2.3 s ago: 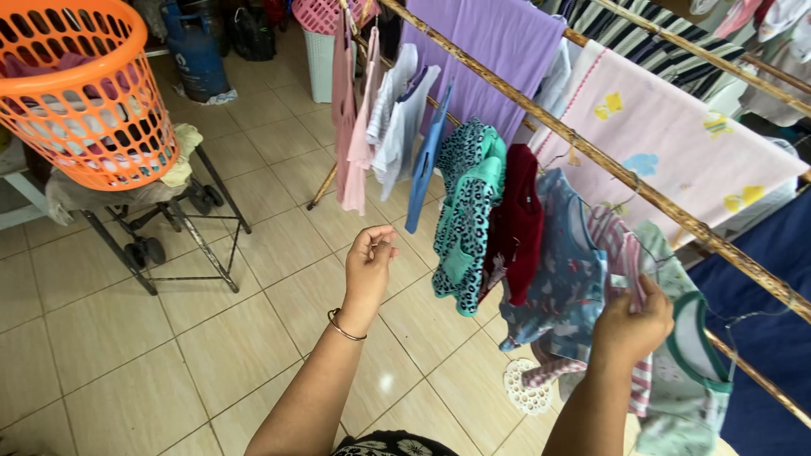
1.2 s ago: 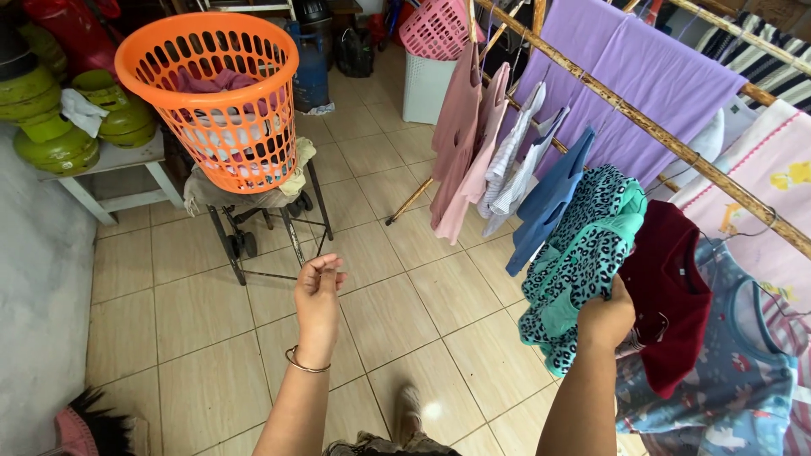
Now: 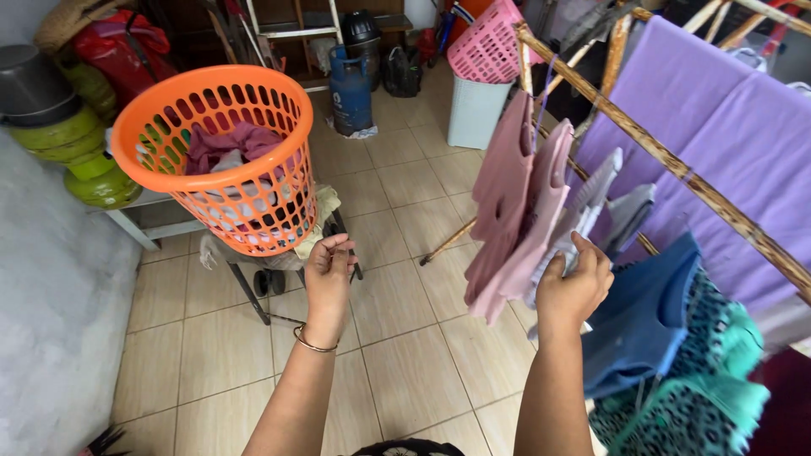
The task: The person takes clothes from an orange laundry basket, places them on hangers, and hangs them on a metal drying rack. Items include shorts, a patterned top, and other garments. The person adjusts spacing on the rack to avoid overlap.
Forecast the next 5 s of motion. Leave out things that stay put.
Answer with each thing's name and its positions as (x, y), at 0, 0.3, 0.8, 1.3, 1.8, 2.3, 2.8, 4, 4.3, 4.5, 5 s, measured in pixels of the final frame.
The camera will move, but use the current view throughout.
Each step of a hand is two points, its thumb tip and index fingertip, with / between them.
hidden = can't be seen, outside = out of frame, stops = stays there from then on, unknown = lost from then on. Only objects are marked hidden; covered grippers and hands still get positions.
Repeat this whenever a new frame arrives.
gray drawstring shorts: (228, 162) (228, 162) (228, 162) (228, 162) (228, 162) (250, 159) (238, 81) (422, 144) (482, 184) (495, 242) (474, 266)
left hand: (341, 248)/(346, 239) (312, 232)/(314, 222) (226, 173)/(229, 165) (192, 103)/(194, 95) (185, 94)/(188, 85) (184, 92)/(188, 85) (212, 89)/(198, 70) (371, 102)/(375, 96) (433, 138)/(431, 126) (487, 206)/(496, 192) (511, 244)/(516, 257)
right hand: (558, 259)/(570, 240) (506, 221)/(510, 204) (425, 162)/(421, 150) (313, 91)/(305, 82) (259, 128)/(255, 131) (250, 181)/(261, 182) (263, 64)/(263, 62) (506, 141)/(516, 129) (555, 202)/(563, 193) (544, 231)/(551, 229) (520, 260)/(542, 239)

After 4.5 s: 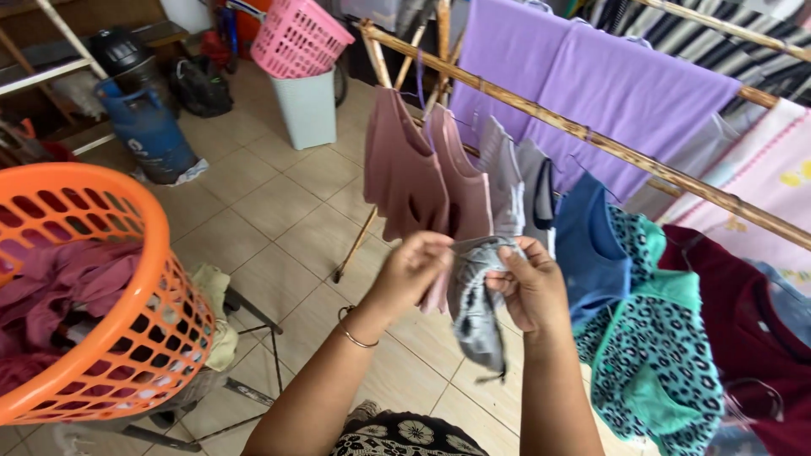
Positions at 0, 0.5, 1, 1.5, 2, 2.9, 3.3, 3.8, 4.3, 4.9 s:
gray drawstring shorts: (479, 298) (474, 338) (411, 321) (372, 255) (390, 288) (513, 392) outside outside outside outside
left hand: (448, 259)/(447, 237) (499, 294)/(503, 299) (417, 289)/(430, 273) (276, 237)/(271, 204) (350, 249)/(365, 242) (474, 335)/(483, 327) (585, 393)/(598, 388) outside outside outside
right hand: (506, 253)/(509, 245) (507, 299)/(518, 269) (434, 299)/(436, 286) (451, 251)/(450, 236) (436, 296)/(436, 284) (579, 453)/(588, 453) outside outside outside outside

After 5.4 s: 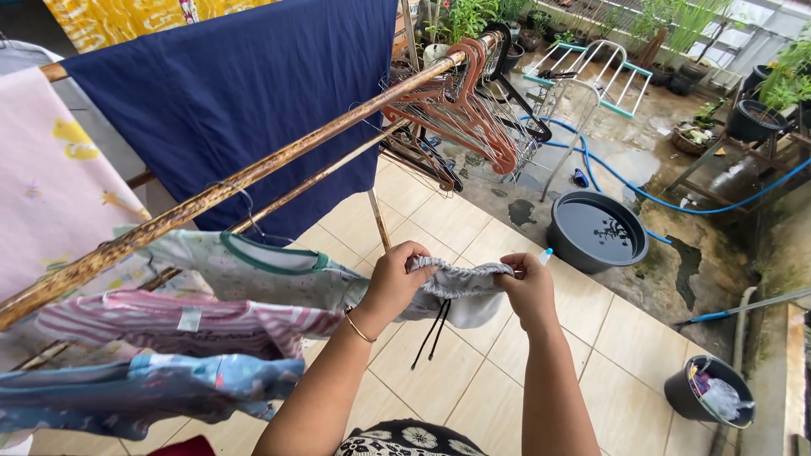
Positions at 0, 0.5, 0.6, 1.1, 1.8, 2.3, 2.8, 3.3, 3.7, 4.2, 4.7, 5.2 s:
gray drawstring shorts: (456, 291) (419, 257) (413, 256) (429, 226) (408, 221) (403, 230) (412, 216) (409, 193) (437, 225) (446, 203) (446, 220) (475, 209)
thin wire hanger: hidden hidden hidden hidden (446, 145) (453, 172) (488, 209) (484, 199) (489, 188) (500, 179) (465, 189) (466, 190)
left hand: (437, 266)/(430, 256) (407, 229)/(398, 223) (404, 223)/(394, 218) (407, 194)/(396, 191) (381, 190)/(371, 188) (376, 197)/(369, 199) (392, 188)/(386, 189) (479, 187)/(477, 184) (467, 189)/(466, 189) (456, 169)/(459, 169) (451, 170)/(455, 172) (446, 181)/(450, 184)
right hand: (495, 278)/(501, 263) (458, 211)/(454, 199) (461, 189)/(455, 175) (478, 137)/(479, 116) (473, 137)/(468, 131) (468, 175)/(469, 179) (493, 191)/(503, 201) (477, 201)/(480, 199) (484, 190)/(495, 193) (495, 225)/(490, 221) (492, 213)/(492, 210) (555, 191)/(561, 192)

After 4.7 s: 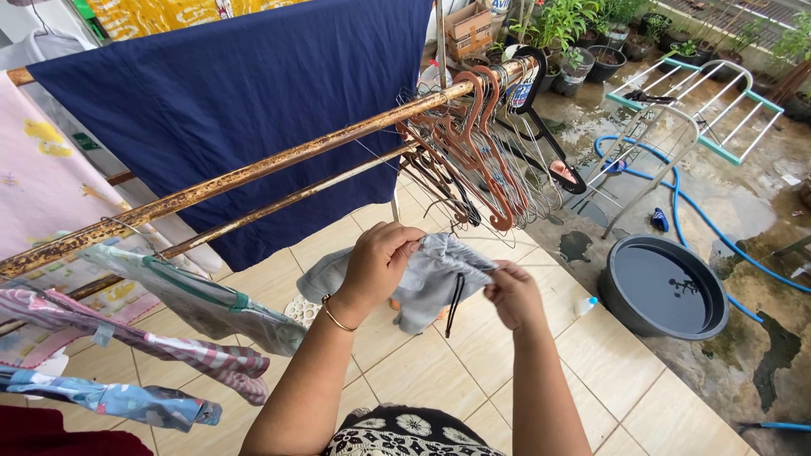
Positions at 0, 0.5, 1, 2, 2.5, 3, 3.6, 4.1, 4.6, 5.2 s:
gray drawstring shorts: (422, 279) (458, 271) (445, 273) (396, 246) (341, 271) (307, 294) (310, 293) (302, 298) (289, 302) (334, 276)
thin wire hanger: (450, 247) (452, 247) (426, 232) (363, 198) (295, 222) (268, 249) (267, 249) (249, 256) (238, 252) (302, 221)
left hand: (419, 237)/(424, 238) (416, 245)/(421, 248) (397, 236)/(400, 240) (323, 246)/(309, 231) (274, 307)/(269, 291) (183, 445)/(154, 439) outside outside outside (137, 422)/(137, 403)
right hand: (488, 270)/(488, 266) (567, 258)/(573, 261) (513, 259)/(513, 234) (450, 231)/(440, 226) (393, 252)/(373, 239) (368, 287)/(340, 275) (356, 294)/(332, 283) (337, 307)/(313, 295) (333, 305)/(309, 294) (391, 274)/(374, 261)

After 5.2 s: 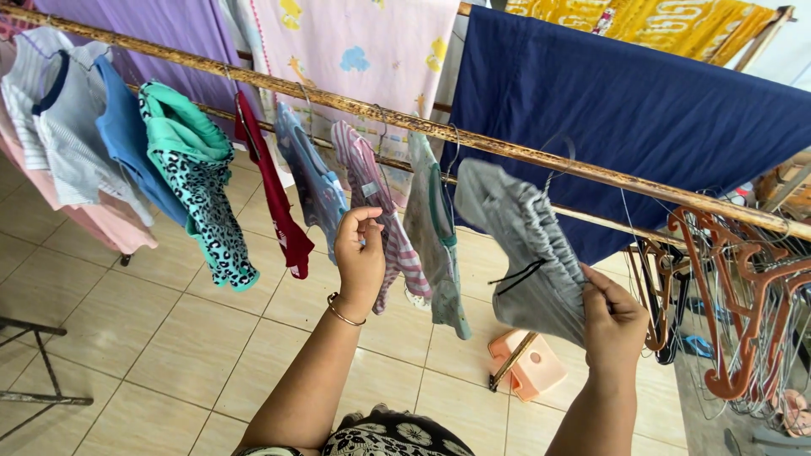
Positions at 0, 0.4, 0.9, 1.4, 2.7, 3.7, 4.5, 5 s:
gray drawstring shorts: (530, 253) (513, 298) (544, 279) (525, 275) (522, 252) stops
thin wire hanger: (547, 196) (517, 235) (560, 226) (549, 228) (541, 220) stops
pale green shirt with dark green collar: (435, 238) (435, 238) (435, 238) (435, 238) (448, 255) (461, 273) (470, 263) (412, 205)
left hand: (369, 224)/(379, 214) (390, 225)/(399, 215) (391, 223)/(401, 213) (390, 221)/(398, 211) (401, 190)/(405, 172) (385, 117)/(379, 101) stops
right hand: (589, 287)/(583, 267) (566, 301)/(558, 284) (574, 288)/(571, 274) (556, 290)/(558, 282) (484, 251)/(476, 237) (508, 285)/(506, 275) (513, 281)/(516, 271) (415, 229)/(424, 207)

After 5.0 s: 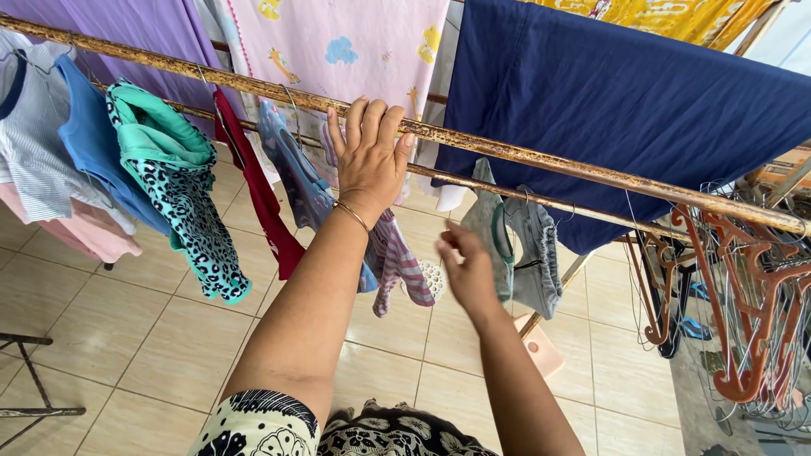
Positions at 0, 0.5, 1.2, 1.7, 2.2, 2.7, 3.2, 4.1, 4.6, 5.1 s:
pink striped shirt: (397, 260) (396, 256) (413, 253) (425, 292) (455, 261) (439, 261) (424, 213) (416, 235) stops
blue patterned shirt: (302, 184) (302, 184) (302, 184) (302, 184) (302, 184) (302, 184) (302, 184) (312, 195) (352, 229) (376, 272)
left hand: (412, 134)/(400, 113) (409, 138)/(401, 113) (405, 139)/(393, 93) (405, 138)/(394, 110) (403, 138)/(391, 110) (405, 139)/(393, 111) (400, 143)/(392, 109) (384, 149)/(390, 103) (284, 89)/(281, 58) (295, 100)/(288, 77)
right hand: (438, 245)/(445, 221) (420, 247)/(410, 227) (456, 262)/(444, 242) (476, 295)/(467, 278) (481, 267)/(476, 256) (480, 271)/(488, 254) (430, 243)/(431, 227) (366, 237)/(355, 226) (397, 257)/(381, 245) (413, 284)/(406, 268)

